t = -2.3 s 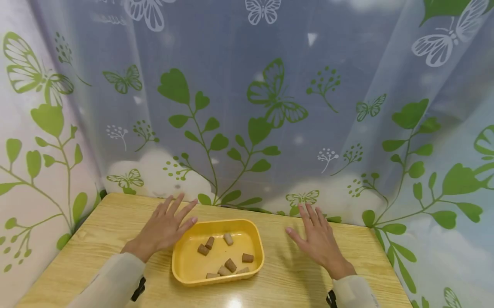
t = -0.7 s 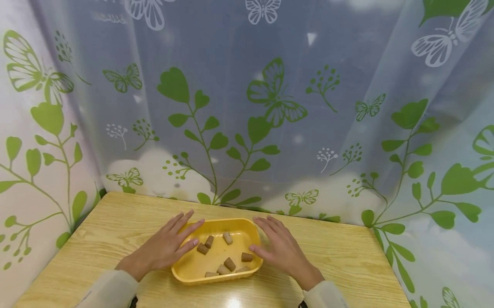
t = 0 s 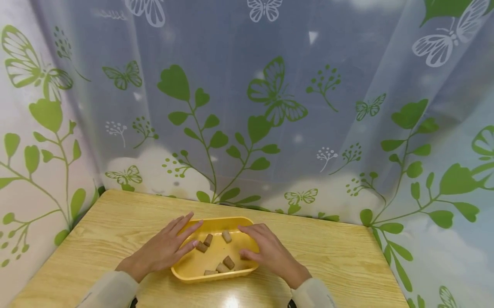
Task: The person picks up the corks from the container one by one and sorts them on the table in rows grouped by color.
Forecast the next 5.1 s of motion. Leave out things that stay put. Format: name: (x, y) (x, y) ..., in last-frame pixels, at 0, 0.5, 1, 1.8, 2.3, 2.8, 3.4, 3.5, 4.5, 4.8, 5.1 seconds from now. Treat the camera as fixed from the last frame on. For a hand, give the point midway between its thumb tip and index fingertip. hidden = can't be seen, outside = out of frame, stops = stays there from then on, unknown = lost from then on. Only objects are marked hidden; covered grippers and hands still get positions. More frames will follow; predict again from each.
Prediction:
dark brown cork: (228, 262) (228, 262) (228, 262) (228, 261) (228, 254) (233, 246) (244, 236) (248, 234) (270, 231) (276, 233) (279, 237)
right hand: (239, 236) (232, 246) (228, 253) (228, 257) (229, 250) (233, 243) (244, 232) (247, 231) (269, 227) (275, 230) (278, 232)

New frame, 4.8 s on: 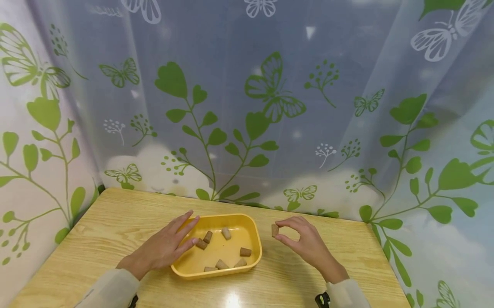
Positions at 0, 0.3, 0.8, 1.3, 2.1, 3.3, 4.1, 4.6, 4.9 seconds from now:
dark brown cork: (275, 230) (279, 233) (283, 240) (285, 246) (284, 254) stops
right hand: (274, 227) (277, 229) (282, 235) (283, 241) (281, 249) (281, 249) (281, 247) (279, 239) (273, 236)

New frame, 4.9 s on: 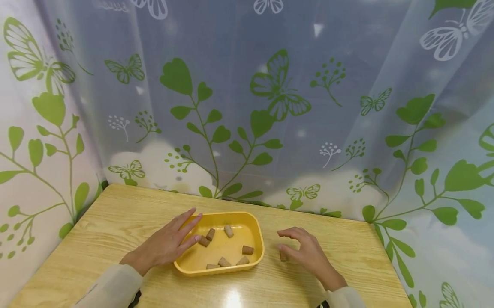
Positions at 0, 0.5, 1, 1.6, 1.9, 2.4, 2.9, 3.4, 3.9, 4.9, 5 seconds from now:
right hand: (276, 234) (266, 232) (256, 232) (248, 233) (245, 236) (239, 239) (231, 245) (228, 249) (226, 254) stops

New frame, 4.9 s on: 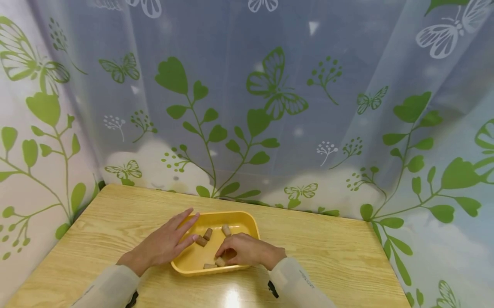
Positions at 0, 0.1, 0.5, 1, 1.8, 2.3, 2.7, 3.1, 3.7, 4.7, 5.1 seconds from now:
light tan cork: (220, 262) (220, 262) (219, 260) (219, 260) (218, 257) (223, 246) (229, 242) (237, 238) (251, 233) (269, 234) (278, 235)
right hand: (222, 256) (221, 256) (221, 254) (220, 255) (221, 250) (226, 242) (231, 238) (238, 235) (250, 231) (269, 229) (276, 231)

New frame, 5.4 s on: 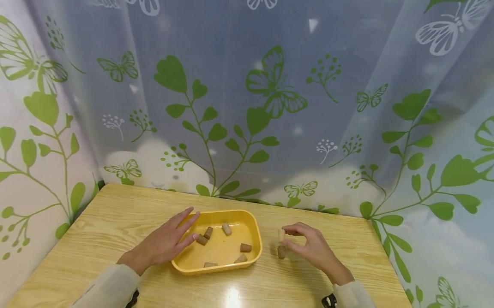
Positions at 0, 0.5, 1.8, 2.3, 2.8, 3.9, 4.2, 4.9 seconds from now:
light tan cork: (282, 235) (290, 240) (295, 252) stops
right hand: (280, 231) (288, 236) (292, 246) (293, 247) (292, 248) (291, 247) (291, 247) (293, 244)

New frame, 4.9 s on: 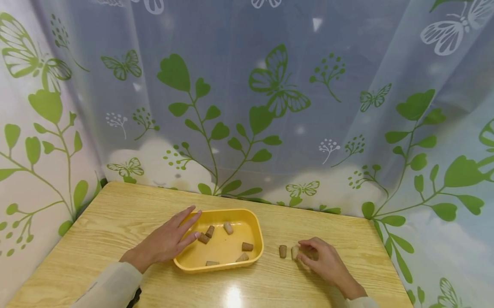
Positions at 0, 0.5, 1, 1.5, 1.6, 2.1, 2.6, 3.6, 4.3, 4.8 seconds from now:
right hand: (295, 243) (294, 237) (287, 231) (280, 228) (278, 227) (266, 223) (256, 221) (243, 219) (238, 220) (235, 221)

